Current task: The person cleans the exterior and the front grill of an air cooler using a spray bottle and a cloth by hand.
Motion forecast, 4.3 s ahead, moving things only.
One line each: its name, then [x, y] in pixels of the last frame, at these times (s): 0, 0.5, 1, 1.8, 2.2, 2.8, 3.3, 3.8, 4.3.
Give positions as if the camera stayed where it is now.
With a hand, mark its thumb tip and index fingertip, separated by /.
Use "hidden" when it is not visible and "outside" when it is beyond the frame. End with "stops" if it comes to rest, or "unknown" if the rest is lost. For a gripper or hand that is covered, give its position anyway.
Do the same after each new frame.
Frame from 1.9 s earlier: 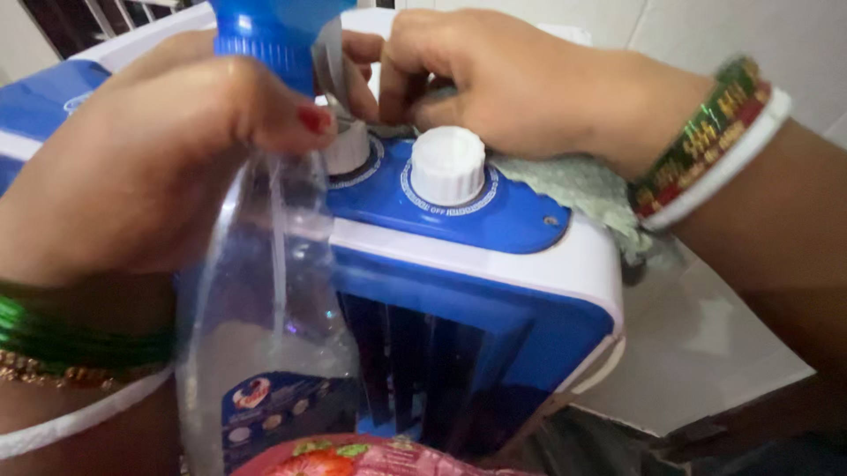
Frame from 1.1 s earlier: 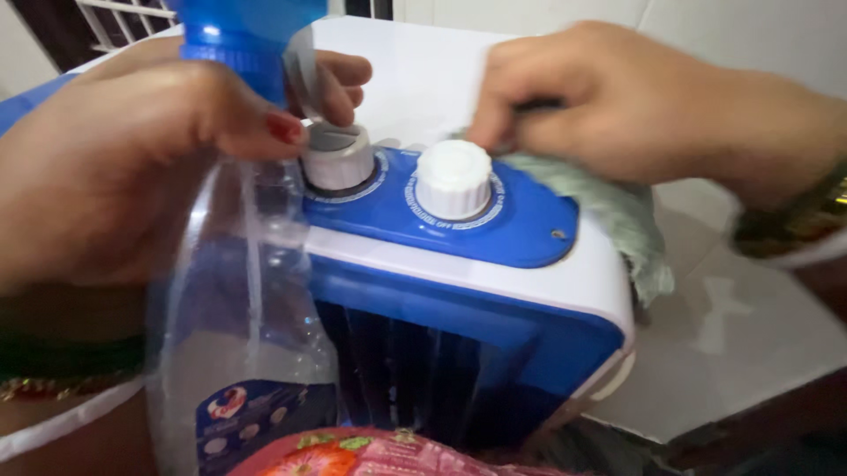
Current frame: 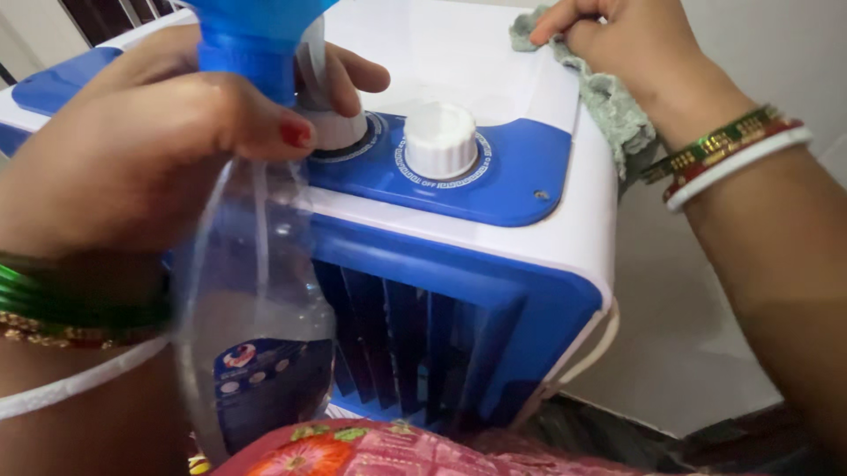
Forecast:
clear spray bottle with blue trigger head: [257, 231] [278, 273] [283, 253] [414, 252] [470, 253] [434, 269] [393, 283] [352, 298] [372, 309]
pale green cleaning cloth: [611, 112] [637, 191] [614, 262] [636, 190] [634, 169] [591, 150] [600, 297] [569, 215] [590, 188]
left hand: [285, 133]/[334, 122] [310, 170]/[375, 125] [322, 172]/[387, 80] [471, 129]/[482, 115] [506, 35]/[518, 90] [482, 78]/[510, 71] [467, 114]/[480, 127] [424, 103]/[446, 113] [446, 100]/[455, 107]
right hand: [566, 39]/[535, 36] [605, 72]/[571, 66] [689, 242]/[645, 252] [649, 97]/[620, 90] [647, 97]/[634, 80] [576, 7]/[567, 12] [585, 138]/[563, 128] [572, 125]/[546, 110] [597, 94]/[577, 74]

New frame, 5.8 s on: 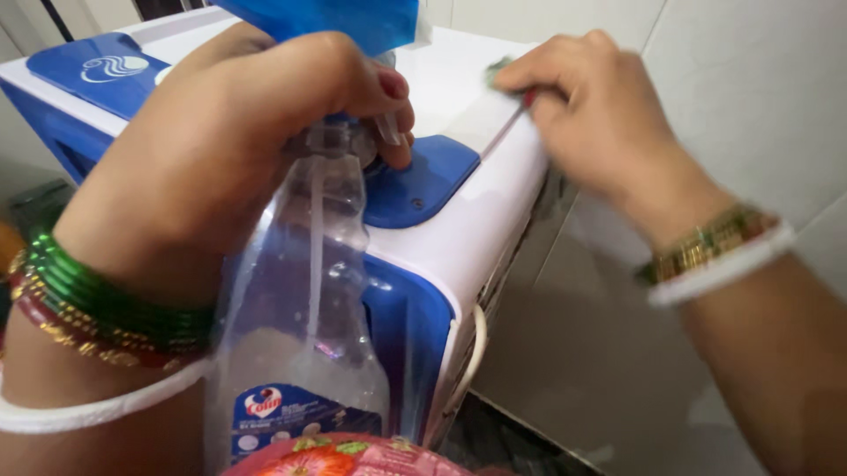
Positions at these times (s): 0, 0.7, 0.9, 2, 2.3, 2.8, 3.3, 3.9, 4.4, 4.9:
clear spray bottle with blue trigger head: [302, 251] [306, 242] [299, 249] [303, 252] [312, 266] [332, 271] [310, 296] [241, 292] [185, 281] [208, 270]
pale green cleaning cloth: [500, 73] [551, 157] [429, 118] [499, 278] [557, 180] [467, 160] [534, 206] [435, 364] [427, 288] [464, 277]
left hand: [352, 94]/[386, 144] [338, 82]/[364, 105] [354, 127]/[349, 124] [326, 89]/[358, 100] [329, 98]/[357, 113] [361, 102]/[385, 112] [374, 128]/[405, 142] [262, 132]/[292, 155] [194, 147]/[230, 144] [219, 134]/[245, 143]
right hand: [537, 93]/[507, 81] [537, 58]/[500, 54] [482, 134]/[442, 127] [498, 157]/[465, 118] [562, 45]/[561, 58] [513, 232]/[481, 189] [544, 120]/[523, 87] [442, 200]/[416, 204] [429, 187]/[403, 186] [444, 126]/[434, 128]

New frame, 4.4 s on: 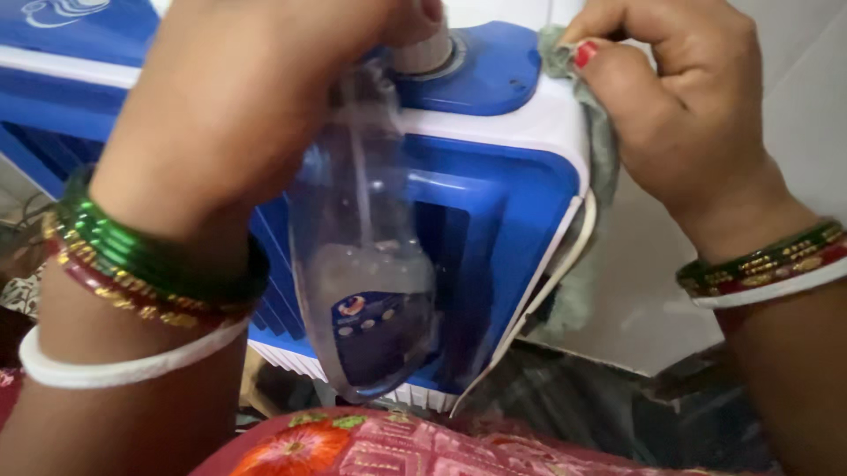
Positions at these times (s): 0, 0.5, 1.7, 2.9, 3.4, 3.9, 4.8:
clear spray bottle with blue trigger head: [360, 198] [365, 190] [363, 214] [75, 202] [23, 200] outside outside
pale green cleaning cloth: [593, 172] [587, 171] [580, 248] [234, 289] [284, 324] [57, 298] outside
left hand: [373, 42]/[404, 37] [390, 28]/[395, 44] [400, 19]/[398, 2] [68, 77]/[83, 70] [17, 89]/[36, 71] outside outside
right hand: [598, 67]/[560, 74] [571, 15]/[554, 21] [472, 50]/[465, 38] [295, 219]/[254, 200] [310, 175]/[278, 167] [22, 120]/outside outside

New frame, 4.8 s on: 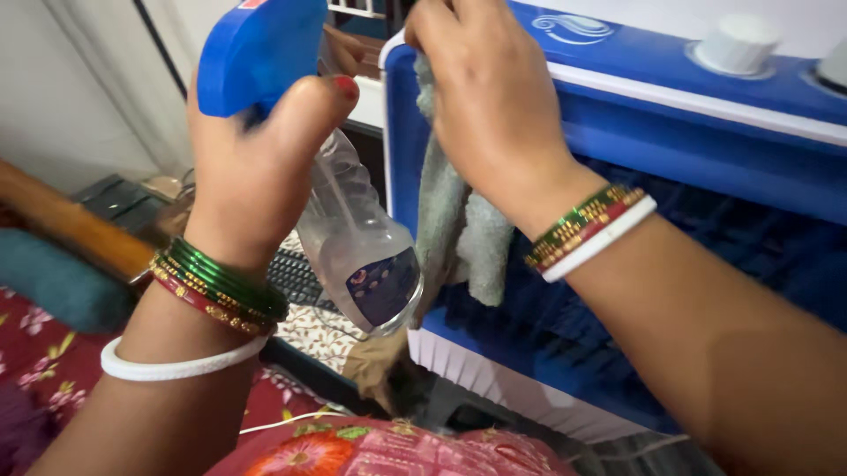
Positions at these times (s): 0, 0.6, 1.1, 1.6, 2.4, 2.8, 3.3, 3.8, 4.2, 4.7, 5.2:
clear spray bottle with blue trigger head: [333, 192] [378, 270] [388, 331] [321, 283] [238, 251] [310, 275] [420, 349] [341, 323] [226, 276] [178, 258] [160, 254]
pale green cleaning cloth: [457, 212] [690, 292] [748, 310] [673, 135] [352, 227] [519, 263] [752, 343] [626, 157] [344, 236] [327, 253] [332, 279]
left hand: [340, 88]/[334, 49] [394, 185]/[405, 167] [420, 257]/[428, 227] [355, 219]/[358, 203] [267, 192]/[270, 179] [348, 224]/[352, 211] [468, 294]/[476, 270] [377, 263]/[382, 243] [252, 223]/[261, 205] [200, 206]/[207, 192] [180, 199]/[189, 187]
right hand: [453, 63]/[432, 49] [818, 177]/outside outside [620, 179]/[617, 172] [361, 129]/[327, 81] [589, 195]/[574, 159] outside [631, 190]/[617, 174] [355, 123]/[325, 90] [331, 167]/[311, 146] [344, 215]/[325, 203]

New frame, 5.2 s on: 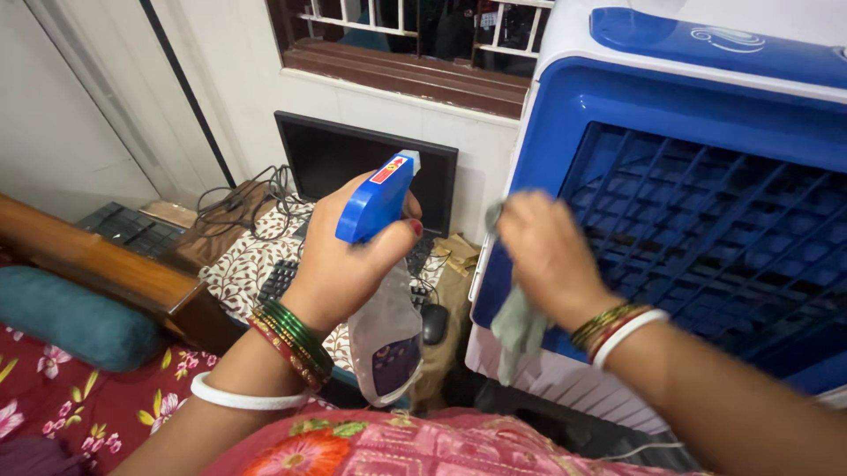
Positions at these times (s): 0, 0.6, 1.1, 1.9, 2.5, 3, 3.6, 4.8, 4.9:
clear spray bottle with blue trigger head: [384, 294] [380, 294] [385, 297] [371, 312] [383, 313] [449, 326] [525, 344] [700, 466] [699, 472]
pale green cleaning cloth: [513, 311] [519, 267] [506, 313] [479, 292] [498, 349] [563, 253] [746, 282] [764, 432] [750, 430]
left hand: [411, 230]/[411, 215] [404, 234]/[406, 218] [415, 238]/[415, 223] [399, 252]/[398, 238] [413, 257]/[411, 246] [486, 267]/[487, 251] [573, 295]/[571, 279] [763, 411]/[755, 389] [762, 417]/[754, 395]
right hand: [522, 241]/[502, 229] [526, 262]/[516, 221] [517, 280]/[502, 253] [488, 331]/[478, 299] [499, 312]/[489, 288] [594, 176]/[579, 128] [822, 245]/[826, 201] [806, 409]/[835, 388] [789, 399]/[817, 381]

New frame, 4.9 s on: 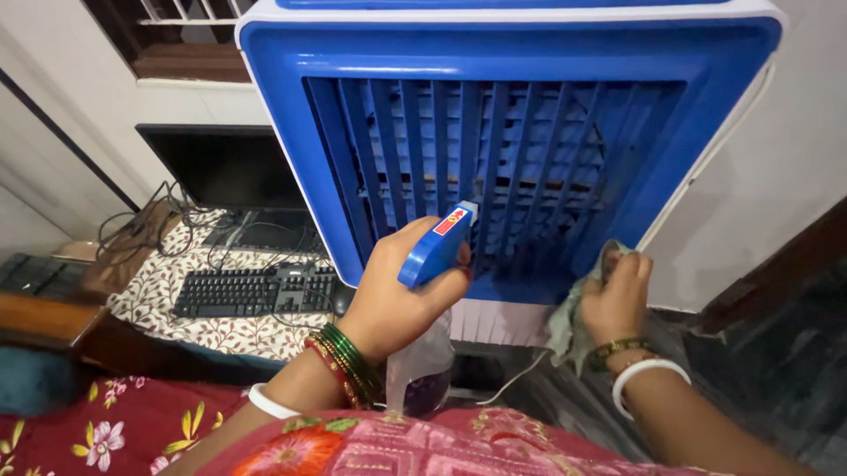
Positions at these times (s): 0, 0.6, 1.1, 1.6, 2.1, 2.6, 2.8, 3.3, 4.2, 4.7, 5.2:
clear spray bottle with blue trigger head: [422, 331] [445, 335] [373, 295] [385, 265] [468, 249] [432, 269] [417, 282] [372, 278] [359, 295] [351, 286] [343, 287]
pale green cleaning cloth: [576, 311] [628, 204] [566, 273] [561, 240] [570, 221] [628, 300] [648, 236] [572, 289] [554, 264] [567, 218] [576, 220]
left hand: [462, 275]/[462, 261] [487, 281]/[485, 262] [419, 245]/[421, 228] [439, 228]/[469, 186] [501, 173]/[567, 146] [480, 209]/[518, 185] [465, 221]/[502, 197] [420, 222]/[450, 193] [407, 240]/[434, 219] [400, 235]/[430, 213] [391, 231]/[421, 211]
right hand: [600, 276]/[614, 255] [656, 101]/[703, 74] [618, 206]/[649, 211] [587, 195]/[613, 177] [615, 204]/[616, 181] [701, 201]/[672, 207] [718, 143]/[702, 144] [597, 249]/[622, 236] [597, 234]/[609, 225] [594, 183]/[621, 128] [605, 173]/[630, 128]

